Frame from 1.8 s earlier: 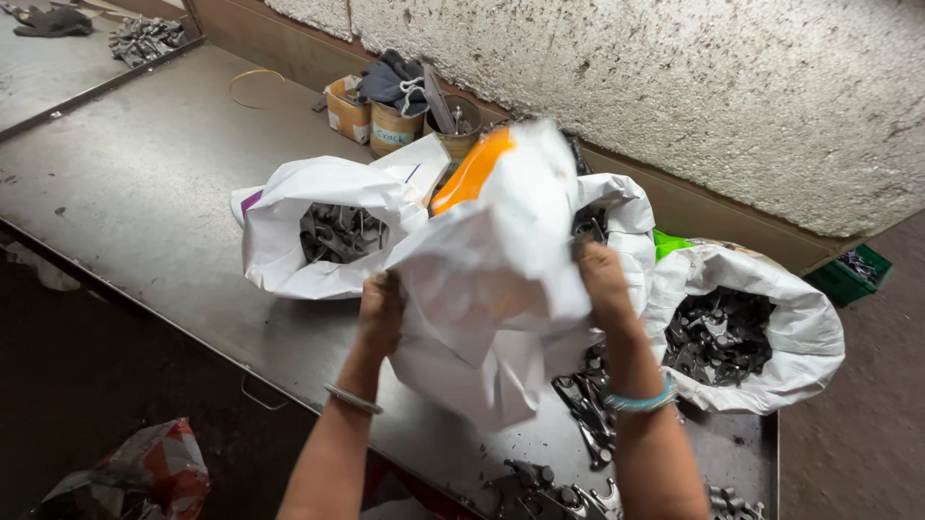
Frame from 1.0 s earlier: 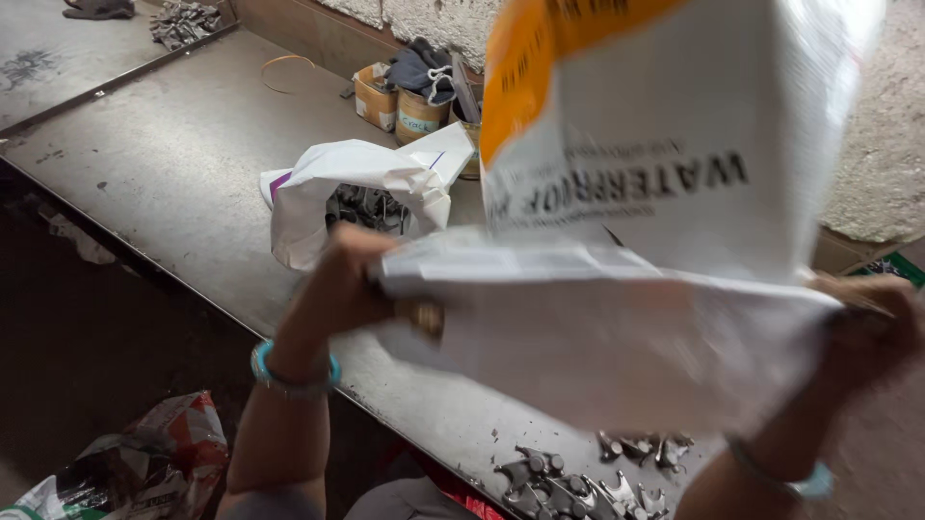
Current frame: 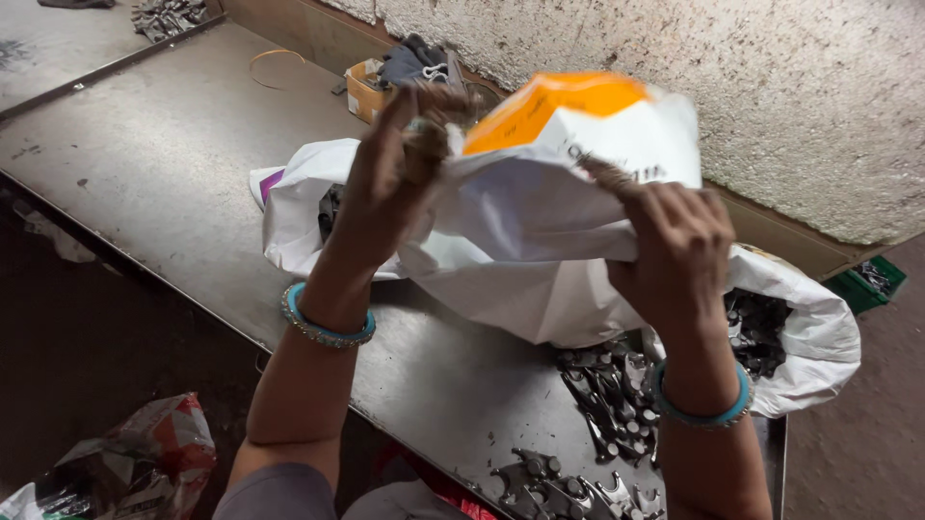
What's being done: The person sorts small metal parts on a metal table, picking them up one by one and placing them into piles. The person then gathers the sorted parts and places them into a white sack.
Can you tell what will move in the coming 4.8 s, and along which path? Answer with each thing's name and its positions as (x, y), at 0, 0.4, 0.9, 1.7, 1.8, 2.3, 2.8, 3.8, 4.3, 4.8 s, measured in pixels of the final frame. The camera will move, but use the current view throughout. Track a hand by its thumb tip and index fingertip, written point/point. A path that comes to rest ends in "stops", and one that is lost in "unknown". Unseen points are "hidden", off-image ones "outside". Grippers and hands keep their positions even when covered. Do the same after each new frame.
white and orange putty sack: (556, 209) (521, 139) (458, 148) (570, 118) (639, 107) (523, 255) (497, 250) (528, 258) (546, 305) (543, 302)
left hand: (455, 156)/(459, 118) (277, 151)/(284, 96) (352, 242)/(367, 211) (206, 247)/(252, 159) (324, 259)/(245, 134) (436, 312)/(427, 269) (407, 318)/(408, 292) (372, 317)/(350, 267) (436, 265)/(447, 264) (315, 317)/(387, 313)
right hand: (612, 231)/(595, 169) (622, 225)/(683, 179) (461, 301)/(466, 252) (774, 193)/(734, 187) (731, 194)/(691, 183) (691, 304)/(638, 275) (627, 246)/(649, 240) (569, 460)/(601, 406) (653, 314)/(619, 307) (743, 333)/(697, 341)

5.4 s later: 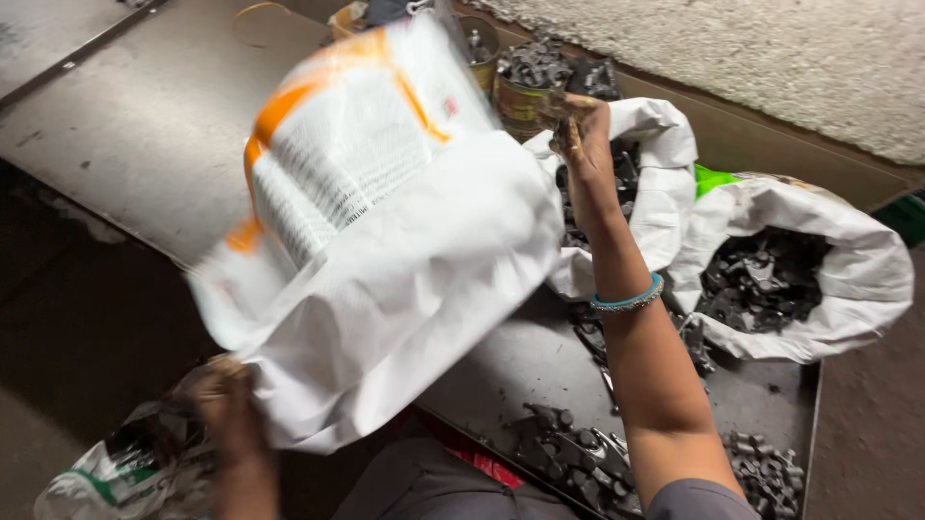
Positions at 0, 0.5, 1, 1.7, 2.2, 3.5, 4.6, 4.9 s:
white and orange putty sack: (379, 238) (407, 236) (389, 234) (405, 303) (404, 303) (402, 307) (373, 274) (377, 273)
handful of metal forks: hidden hidden hidden hidden hidden (548, 405) (540, 345) (444, 281)
left hand: (216, 356)/(240, 363) (352, 389)/(304, 347) (423, 319)/(416, 242) (425, 268)/(436, 224) (388, 278)/(408, 243) (389, 271)/(405, 238) (364, 233)/(370, 209) (359, 234)/(370, 208)
right hand: (569, 129)/(561, 105) (509, 314)/(521, 295) (465, 343)/(460, 307) (418, 376)/(423, 317) (444, 405)/(447, 365) (530, 478)/(540, 412) (547, 384)/(553, 361) (456, 318)/(463, 284)

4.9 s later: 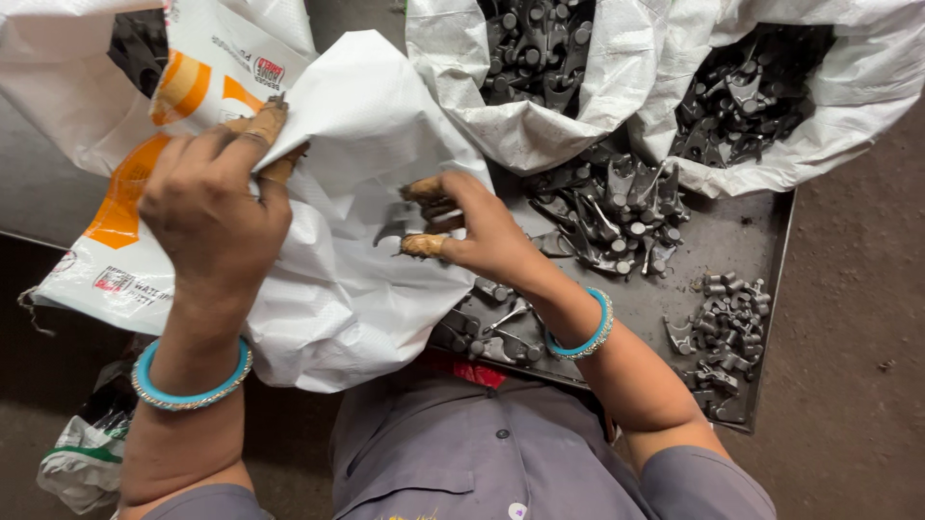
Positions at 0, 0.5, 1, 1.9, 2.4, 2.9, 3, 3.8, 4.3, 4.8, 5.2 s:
white and orange putty sack: (311, 217) (304, 215) (294, 215) (252, 210) (261, 213) (274, 212) (271, 213) (270, 203) (264, 200) (272, 203) (261, 208)
handful of metal forks: (405, 224) (318, 227) (318, 227) (318, 227) (318, 227) (318, 227) (318, 227) (318, 227) (318, 227) hidden hidden
handful of metal forks: hidden (509, 284) (534, 279) (329, 262) hidden hidden hidden hidden hidden hidden hidden
handful of metal forks: hidden hidden hidden (480, 266) (371, 247) (348, 261) (348, 261) (348, 261) (348, 261) hidden hidden
handful of metal forks: hidden hidden hidden hidden hidden (454, 284) (458, 281) (470, 244) (493, 258) (355, 260) (355, 260)
left hand: (266, 169)/(268, 127) (240, 168)/(241, 138) (213, 165)/(206, 143) (106, 166)/(98, 146) (153, 136)/(142, 137) (159, 144)/(156, 137) (160, 143)/(157, 137) (166, 135)/(163, 130) (176, 130)/(171, 112) (172, 139)/(172, 130) (177, 143)/(175, 132)
right hand: (428, 247)/(427, 201) (521, 325)/(511, 285) (536, 305)/(533, 278) (487, 286)/(477, 246) (385, 274)/(381, 216) (443, 306)/(444, 263) (445, 292)/(444, 262) (472, 272)/(464, 237) (485, 285)/(492, 253) (431, 302)/(445, 272) (479, 331)/(479, 316)

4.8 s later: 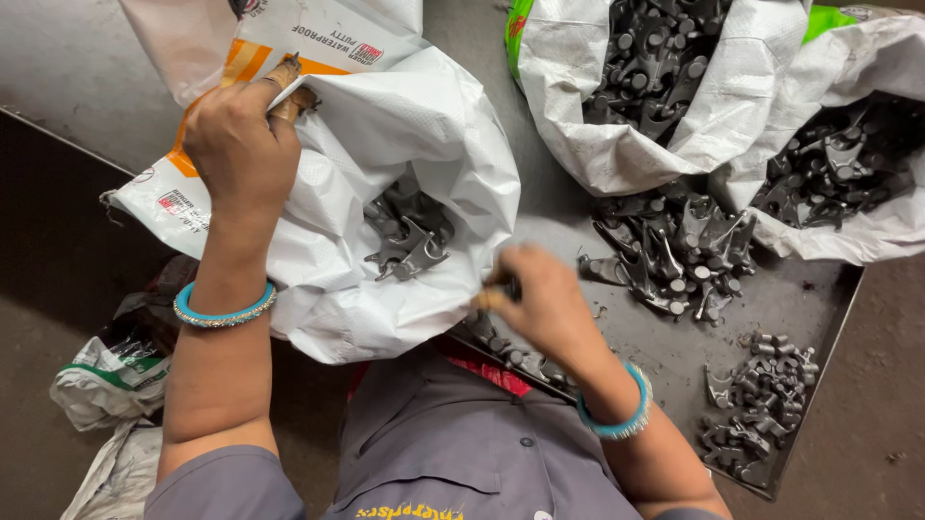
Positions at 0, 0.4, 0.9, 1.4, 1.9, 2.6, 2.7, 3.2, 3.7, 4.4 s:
white and orange putty sack: (347, 181) (337, 183) (342, 193) (355, 196) (363, 202) (345, 201) stops
handful of metal forks: hidden hidden (580, 365) (597, 342) (596, 334) (414, 238) (414, 238) hidden hidden hidden
handful of metal forks: hidden hidden hidden (548, 369) (548, 369) (548, 369) (548, 369) (585, 337) (525, 360) (410, 243)
left hand: (275, 105)/(276, 97) (279, 110)/(279, 99) (264, 127)/(273, 111) (257, 139)/(274, 111) (269, 134)/(282, 105) (280, 120)/(291, 99) (278, 123)/(288, 106) (268, 126)/(281, 108) (289, 120)/(279, 104) (375, 302)/(227, 293)
right hand: (475, 303)/(493, 279) (508, 339)/(512, 324) (560, 333)/(569, 301) (591, 347)/(607, 317) (589, 371)/(583, 320) (535, 341)/(545, 297) (549, 378)/(558, 336) (593, 355)/(608, 341) (546, 369)/(521, 342) (446, 228)/(463, 175)

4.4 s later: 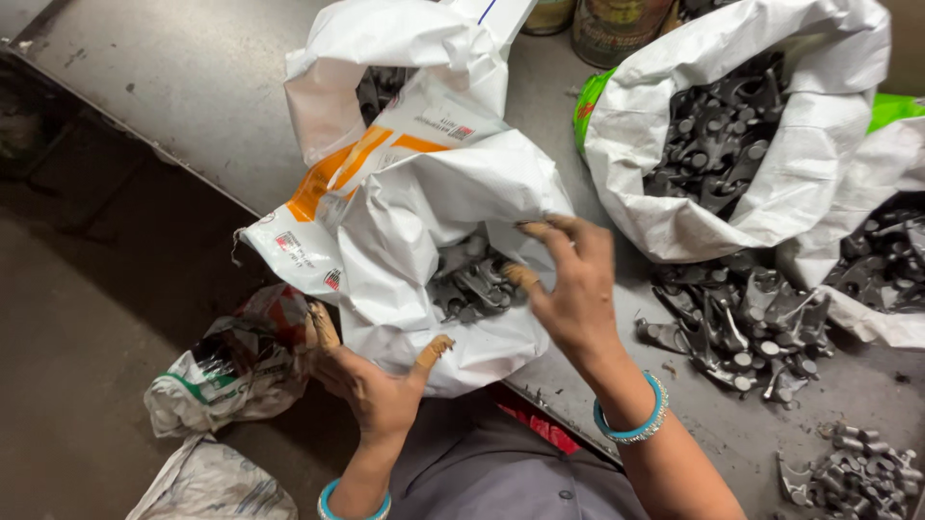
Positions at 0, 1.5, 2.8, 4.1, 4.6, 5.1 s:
white and orange putty sack: (426, 246) (447, 229) (432, 260) outside outside outside
left hand: (441, 340)/(318, 315) (331, 298)/(264, 202) (293, 256)/(188, 200) (792, 410)/(869, 348) unknown
right hand: (515, 276)/(535, 228) (571, 250)/(620, 137) (677, 297)/(708, 209) outside outside outside

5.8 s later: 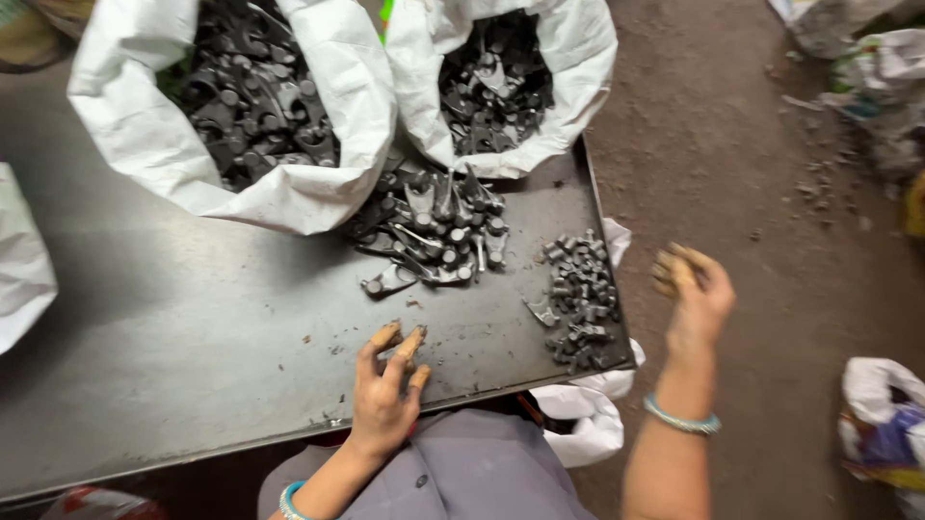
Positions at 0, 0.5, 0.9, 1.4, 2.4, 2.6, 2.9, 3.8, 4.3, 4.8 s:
pile of dark metal forks: (431, 228) (431, 228) (431, 228) (431, 228) (431, 228) (440, 210) (439, 212) (394, 271) (239, 330) (151, 342)
left hand: (422, 371)/(419, 337) (426, 380)/(437, 363) (429, 383)/(437, 364) (436, 385)/(439, 366) (446, 367)/(430, 311) (448, 308)/(412, 185) (414, 268)/(447, 128) (378, 316)/(387, 208) (223, 388)/(202, 279) (153, 416)/(44, 318)
right hand: (678, 259)/(679, 248) (543, 256)/(558, 222) (556, 285)/(554, 259) (537, 342)/(540, 316) (459, 258)/(495, 157) (460, 266)/(481, 155) (465, 279)/(466, 153) (449, 327)/(404, 226) (318, 364)/(221, 285) (328, 256)/(340, 219)

